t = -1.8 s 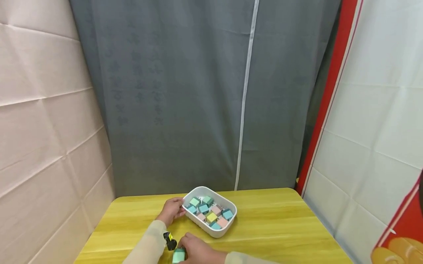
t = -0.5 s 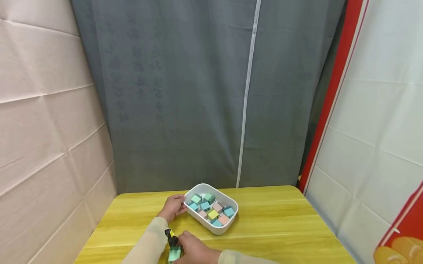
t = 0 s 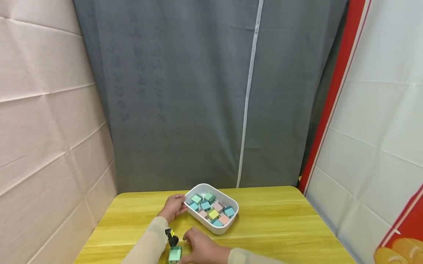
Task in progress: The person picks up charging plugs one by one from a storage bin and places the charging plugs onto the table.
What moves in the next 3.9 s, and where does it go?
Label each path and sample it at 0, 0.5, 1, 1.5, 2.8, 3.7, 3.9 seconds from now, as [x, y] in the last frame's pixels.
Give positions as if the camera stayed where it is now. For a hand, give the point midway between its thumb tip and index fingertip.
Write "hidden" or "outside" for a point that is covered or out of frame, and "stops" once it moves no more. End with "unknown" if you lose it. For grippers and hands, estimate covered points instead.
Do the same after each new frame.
right hand: [179, 255] [194, 220] [197, 213] [197, 216] [196, 216] [199, 214] [200, 212]

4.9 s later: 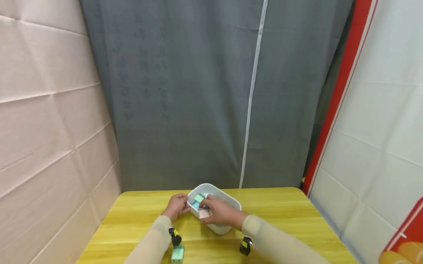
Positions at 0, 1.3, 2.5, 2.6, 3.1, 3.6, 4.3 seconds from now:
pink charging plug: [204, 213] [195, 234] [191, 249] [190, 250] stops
right hand: [199, 218] [190, 241] [186, 256] [186, 257] [185, 258] [184, 258] [195, 226]

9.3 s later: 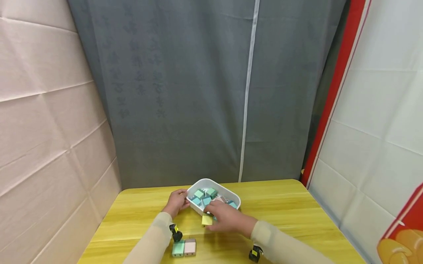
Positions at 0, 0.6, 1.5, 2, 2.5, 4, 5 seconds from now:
yellow charging plug: [207, 219] [203, 230] [201, 241] [201, 246] stops
right hand: [204, 224] [200, 235] [198, 246] [198, 251] [198, 252] [204, 209] [202, 204]

